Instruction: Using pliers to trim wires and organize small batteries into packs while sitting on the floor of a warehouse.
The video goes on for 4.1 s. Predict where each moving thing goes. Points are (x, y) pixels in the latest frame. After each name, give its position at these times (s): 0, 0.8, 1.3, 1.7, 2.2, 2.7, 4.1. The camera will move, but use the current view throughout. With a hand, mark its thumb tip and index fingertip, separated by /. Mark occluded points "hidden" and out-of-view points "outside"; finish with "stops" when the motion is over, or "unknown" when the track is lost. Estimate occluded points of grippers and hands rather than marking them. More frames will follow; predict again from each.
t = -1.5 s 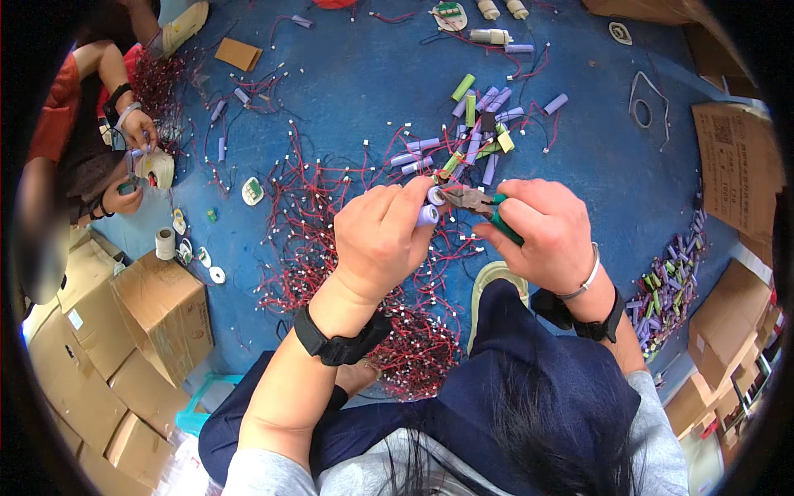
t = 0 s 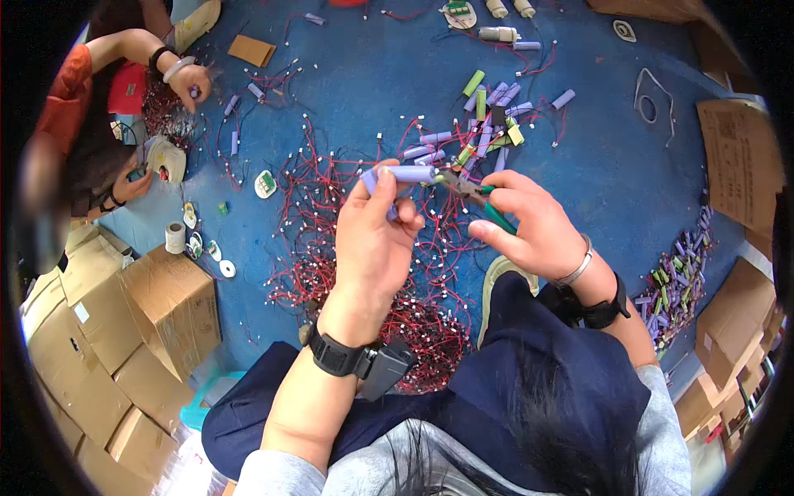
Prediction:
green-handled pliers: (476, 195) (485, 197) (481, 229) (491, 252) (495, 229) (484, 171) (471, 251)
bunch of purple batteries: (395, 179) (428, 195) (387, 194) (415, 134) (411, 128) (367, 165) (340, 177)
left hand: (378, 169)/(390, 161) (434, 193)/(440, 188) (391, 190)/(403, 171) (437, 140)/(431, 142) (428, 132)/(413, 125) (393, 167)/(393, 169) (373, 171)/(372, 143)
right hand: (475, 232)/(499, 218) (480, 223)/(511, 221) (481, 254)/(502, 251) (502, 276)/(513, 262) (499, 254)/(510, 241) (484, 199)/(497, 178) (480, 274)/(497, 259)

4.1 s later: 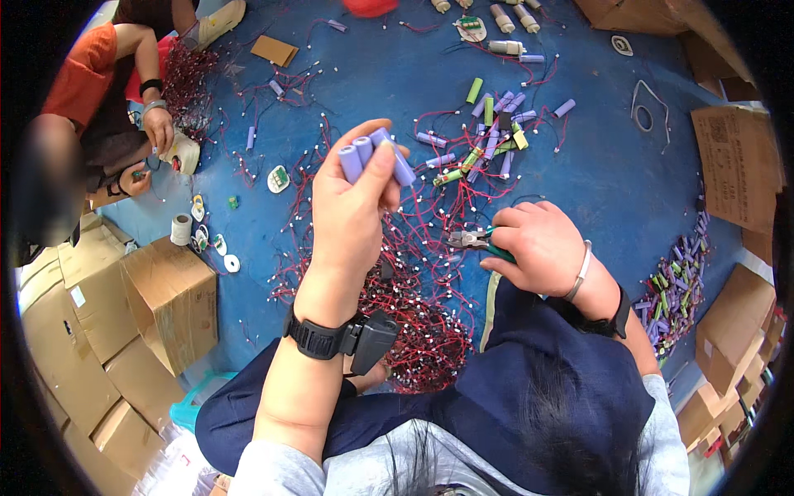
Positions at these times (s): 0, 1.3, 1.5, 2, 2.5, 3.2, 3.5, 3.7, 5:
green-handled pliers: (479, 241) (514, 187) (520, 187) (525, 151) (449, 237) (348, 194) (316, 195) (329, 208) (362, 224)
bunch of purple batteries: (363, 156) (429, 176) (446, 193) (403, 179) (234, 198) (243, 202) (278, 193) (288, 202) (213, 235)
left hand: (395, 150)/(393, 129) (454, 161)/(455, 159) (476, 195)/(475, 161) (411, 165)/(420, 177) (237, 190)/(233, 175) (245, 203)/(231, 183) (283, 194)/(265, 166) (294, 201)/(274, 170) (200, 234)/(206, 209)
right hand: (488, 262)/(504, 248) (502, 224)/(533, 210) (512, 220)/(541, 205) (512, 184)/(540, 181) (465, 253)/(463, 237) (353, 223)/(356, 195) (333, 225)/(333, 195) (348, 237)/(346, 208) (364, 252)/(380, 234)

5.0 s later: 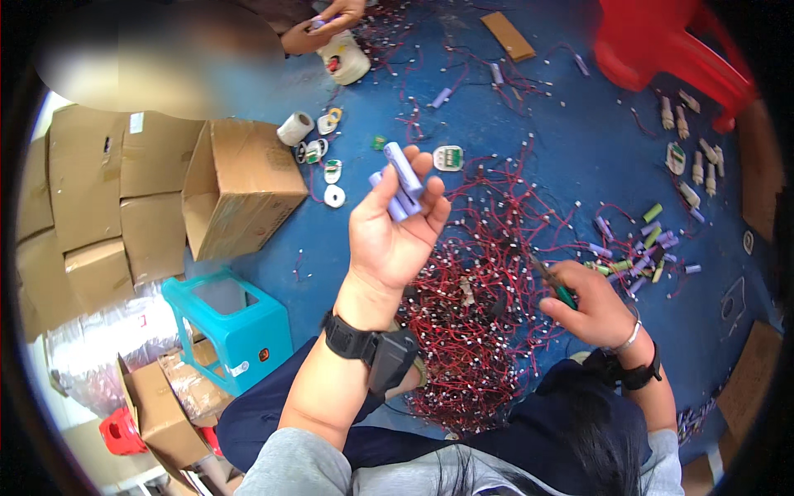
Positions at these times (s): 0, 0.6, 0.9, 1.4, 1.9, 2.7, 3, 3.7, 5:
green-handled pliers: (553, 280) (569, 281) (559, 283) (570, 299) (631, 336) (635, 307) (640, 303) (623, 286) (642, 300)
bunch of purple batteries: (398, 184) (248, 160) (204, 177) hidden hidden hidden hidden hidden hidden
purple battery: (604, 228) (604, 228) (604, 228) (604, 228) (587, 232) (619, 266) (630, 275) (602, 240) (621, 245)
left hand: (383, 171)/(407, 149) (238, 150)/(243, 143) (179, 174)/(189, 182) (534, 192)/(536, 180) (569, 227)/(576, 220) (602, 274)/(613, 255) (603, 276)/(624, 258) (601, 243)/(592, 221) (594, 235)/(611, 228)
right hand: (545, 308)/(559, 297) (555, 300)/(565, 289) (552, 302)/(560, 288) (561, 327)/(571, 312) (618, 355)/(625, 344) (629, 346)/(628, 317) (626, 344)/(643, 315) (624, 318)/(637, 310) (631, 331)/(625, 325)

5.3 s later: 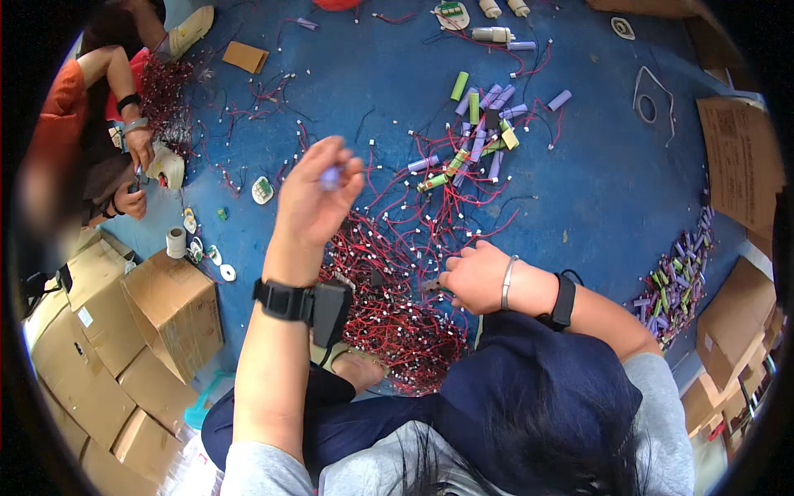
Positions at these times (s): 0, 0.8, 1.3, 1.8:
green-handled pliers: (435, 285) (461, 215) (458, 134) (468, 135)
purple battery: (330, 177) (362, 170) (386, 165) (390, 178)
green battery: (459, 86) (406, 90) (393, 105) (408, 112)
left hand: (323, 144)/(339, 139) (410, 93)/(407, 101) (379, 108)/(394, 112) (389, 110)/(406, 117)
right hand: (464, 304)/(460, 285) (484, 250)/(483, 227) (471, 155)/(477, 144) (490, 139)/(490, 140)

